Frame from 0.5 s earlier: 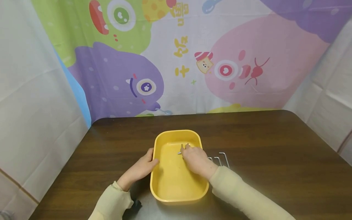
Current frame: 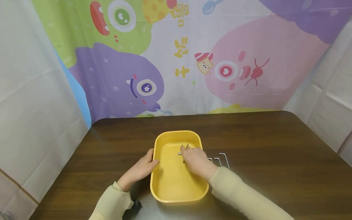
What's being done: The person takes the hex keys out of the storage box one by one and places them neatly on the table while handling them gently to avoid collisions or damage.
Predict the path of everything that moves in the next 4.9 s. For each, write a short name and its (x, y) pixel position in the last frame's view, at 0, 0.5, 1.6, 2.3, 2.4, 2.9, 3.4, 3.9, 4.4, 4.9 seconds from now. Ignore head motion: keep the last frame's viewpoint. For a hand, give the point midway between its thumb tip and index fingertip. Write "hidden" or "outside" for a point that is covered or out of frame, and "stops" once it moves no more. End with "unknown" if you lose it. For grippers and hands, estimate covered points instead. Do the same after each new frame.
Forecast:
silver hex key: (184, 161) (184, 162) (182, 158) (184, 155) (184, 153) (188, 147) (198, 139) (210, 138) (221, 138) (232, 153)
right hand: (182, 150) (182, 153) (182, 155) (184, 153) (185, 152) (186, 147) (196, 139) (208, 139) (218, 138) (226, 144)

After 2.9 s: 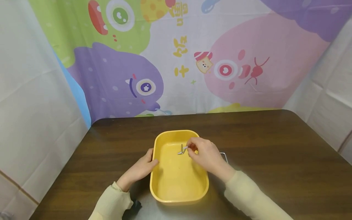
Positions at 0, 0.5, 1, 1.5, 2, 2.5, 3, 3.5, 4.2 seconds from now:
silver hex key: (187, 147) (197, 139) (210, 138) (220, 138) (232, 152) (235, 157) stops
right hand: (186, 147) (195, 139) (208, 138) (218, 137) (226, 144) (228, 149) (228, 151) stops

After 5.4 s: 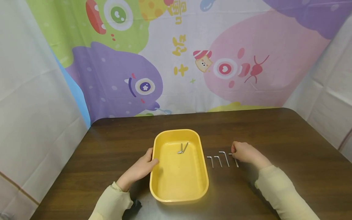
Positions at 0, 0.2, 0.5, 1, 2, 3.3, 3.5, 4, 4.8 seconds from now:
right hand: (228, 152) (229, 152) (228, 152) (226, 148) (199, 141) (180, 151) (179, 152) (180, 154) (180, 150)

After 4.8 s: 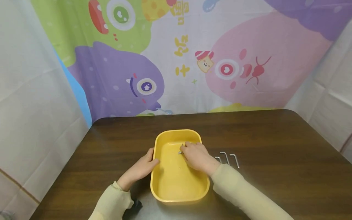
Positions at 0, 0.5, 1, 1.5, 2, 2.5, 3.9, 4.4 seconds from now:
silver hex key: (182, 152) (183, 155) (183, 154) (184, 153) (184, 152) (186, 152) (207, 146) (220, 145)
right hand: (181, 151) (182, 150) (184, 154) (182, 151) (183, 150) (186, 149) (206, 140) (217, 138)

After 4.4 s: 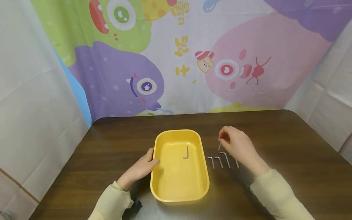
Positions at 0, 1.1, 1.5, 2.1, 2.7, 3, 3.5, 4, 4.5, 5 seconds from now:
silver hex key: (220, 144) (242, 148) (246, 155) (247, 162) stops
right hand: (217, 138) (234, 138) (238, 145) (239, 153) (237, 154) (237, 153) (237, 153) (238, 153) (237, 153) (235, 150)

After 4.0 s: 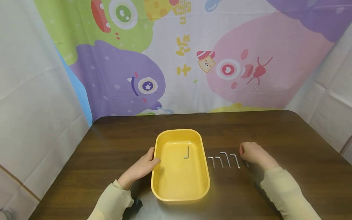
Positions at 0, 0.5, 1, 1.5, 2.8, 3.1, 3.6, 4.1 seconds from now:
right hand: (238, 153) (238, 153) (236, 150) (229, 144) (200, 142) (191, 144) (183, 150) (184, 154)

